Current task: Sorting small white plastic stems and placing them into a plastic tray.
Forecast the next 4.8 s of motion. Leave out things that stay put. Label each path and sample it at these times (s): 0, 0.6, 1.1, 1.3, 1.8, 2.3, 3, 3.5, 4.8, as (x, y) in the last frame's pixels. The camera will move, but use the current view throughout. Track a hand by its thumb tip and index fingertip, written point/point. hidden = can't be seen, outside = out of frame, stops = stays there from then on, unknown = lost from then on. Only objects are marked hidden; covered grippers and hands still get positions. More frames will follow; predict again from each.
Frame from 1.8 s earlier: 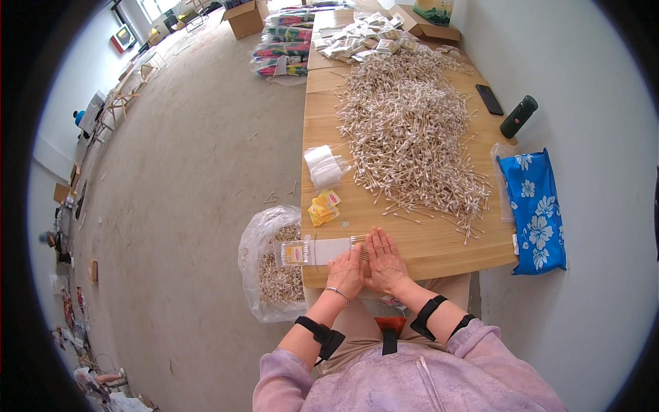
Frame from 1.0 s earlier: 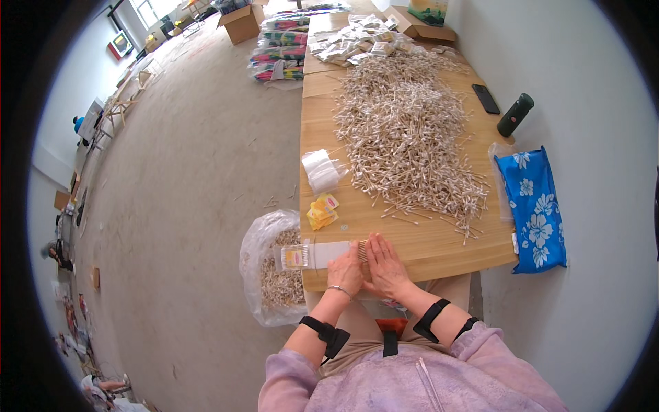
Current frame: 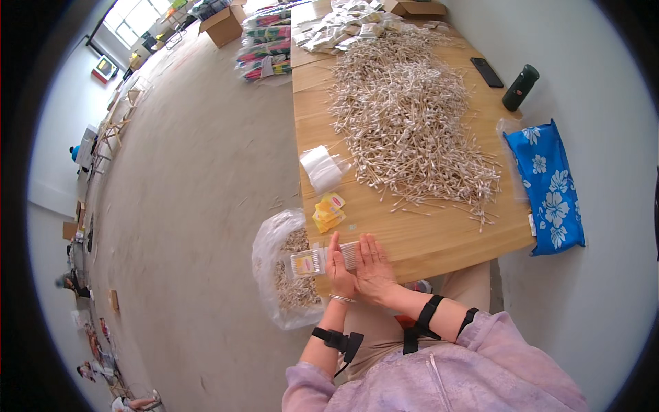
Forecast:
bunch of cotton swabs: (350, 255) (346, 255) (345, 257) (342, 257) (338, 258) (334, 258) (326, 260) hidden (313, 260)
left hand: (347, 252)/(338, 234) (340, 251)/(331, 234) (332, 252)/(324, 235) (326, 253)/(318, 236) (326, 252)/(321, 236) unknown
right hand: (351, 276)/(360, 243) (347, 271)/(356, 239) (345, 276)/(353, 244) (341, 275)/(350, 244) (340, 271)/(347, 242) (339, 277)/(348, 243) (327, 279)/(334, 244) unknown

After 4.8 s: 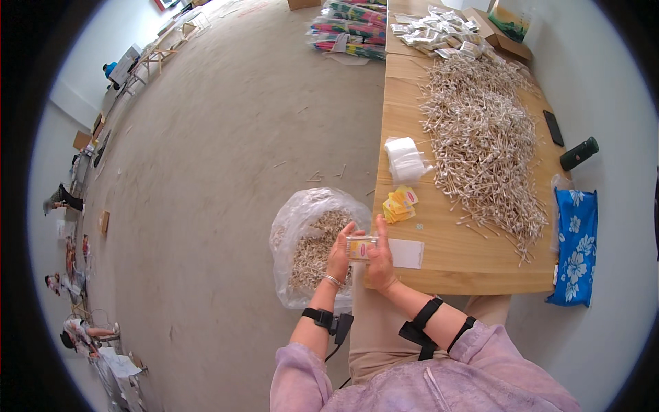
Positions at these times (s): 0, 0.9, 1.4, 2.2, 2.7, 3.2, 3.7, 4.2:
left hand: (340, 232)/(353, 224) (370, 242)/(363, 223) (434, 279)/(439, 248) (432, 280)/(437, 247) stops
right hand: (370, 245)/(381, 218) (432, 229)/(438, 210) (504, 235)/(517, 227) (493, 214)/(502, 205) (459, 227)/(466, 212) (473, 220)/(490, 198) (472, 205)/(475, 187) (513, 218)/(526, 197)

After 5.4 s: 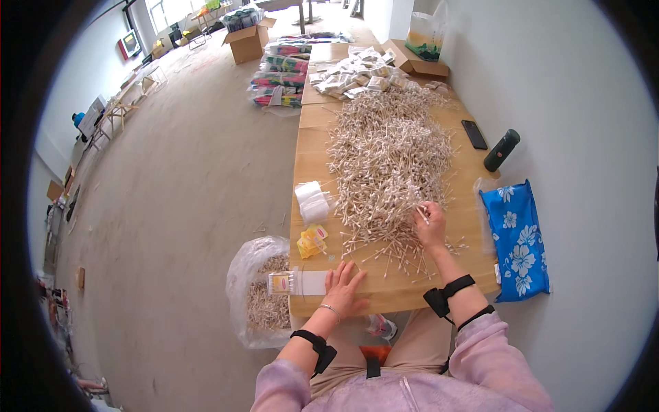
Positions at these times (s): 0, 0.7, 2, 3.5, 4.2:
left hand: (366, 304)/(363, 273) (367, 303)/(363, 274) (366, 301)/(361, 276) (344, 275)/(343, 267) (336, 277)/(336, 273)
right hand: (415, 215)/(419, 208) (361, 249)/(363, 240) (361, 259)/(366, 255) (369, 275)/(371, 267) (363, 273)/(366, 270)

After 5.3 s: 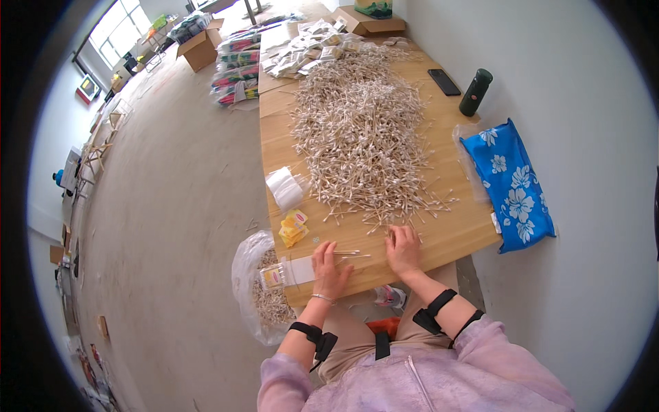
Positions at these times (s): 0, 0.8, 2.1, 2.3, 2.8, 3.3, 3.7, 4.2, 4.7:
left hand: (347, 266)/(333, 243) (346, 262)/(334, 246) (342, 259)/(333, 232) (339, 262)/(333, 236) (342, 260)/(341, 241) (348, 257)/(346, 244) (351, 262)/(345, 244) (353, 265)/(340, 244) (326, 255)/(320, 242)
right hand: (388, 239)/(392, 228) (361, 246)/(354, 240) (360, 249)/(354, 232) (357, 266)/(353, 245) (372, 261)/(372, 245) (359, 241)/(360, 237) (360, 239)/(358, 237) (360, 250)/(354, 244) (342, 275)/(344, 240)

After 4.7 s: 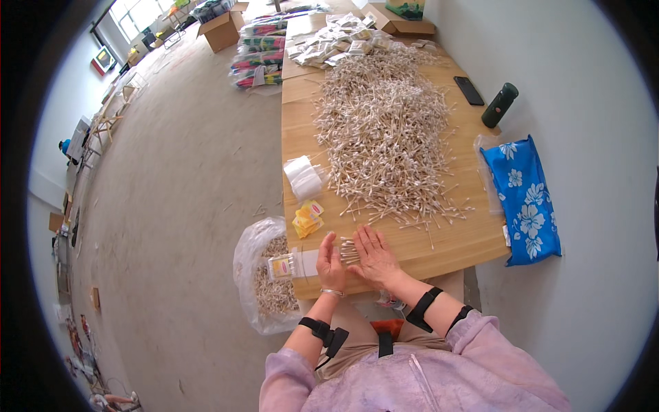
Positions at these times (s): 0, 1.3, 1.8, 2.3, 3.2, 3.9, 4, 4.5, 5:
bunch of cotton swabs: (350, 251) (363, 250) (362, 251) (361, 252) (351, 254) (352, 255) stops
left hand: (336, 250)/(332, 236) (361, 261)/(353, 241) (357, 259)/(348, 240) (356, 261)/(349, 242) (334, 251)/(327, 233) (329, 248)/(325, 233) (328, 250)/(324, 235) (329, 250)/(325, 236) (358, 260)/(352, 242)
right hand: (351, 271)/(357, 236) (412, 230)/(411, 222) (381, 228)/(378, 225) (388, 236)/(390, 230) (364, 242)/(360, 237) (357, 269)/(363, 238) (365, 260)/(370, 233) (362, 253)/(366, 232) (379, 228)/(382, 225)

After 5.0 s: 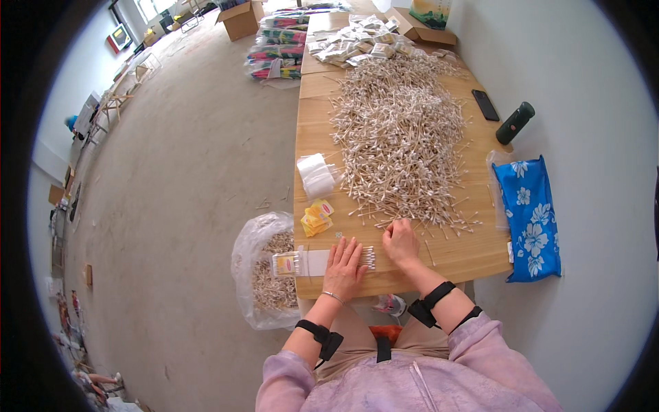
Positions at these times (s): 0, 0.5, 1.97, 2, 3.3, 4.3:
bunch of cotton swabs: (362, 257) (357, 259) (347, 259) (348, 259) (346, 261) hidden
left hand: (363, 263)/(359, 244) (337, 247)/(332, 232) (328, 248)/(332, 234) (328, 248)/(332, 234) (318, 244)/(327, 232) unknown
right hand: (387, 233)/(390, 230) (372, 243)/(368, 241) (354, 255)/(350, 243) (357, 254)/(353, 241) (344, 289)/(353, 250) unknown

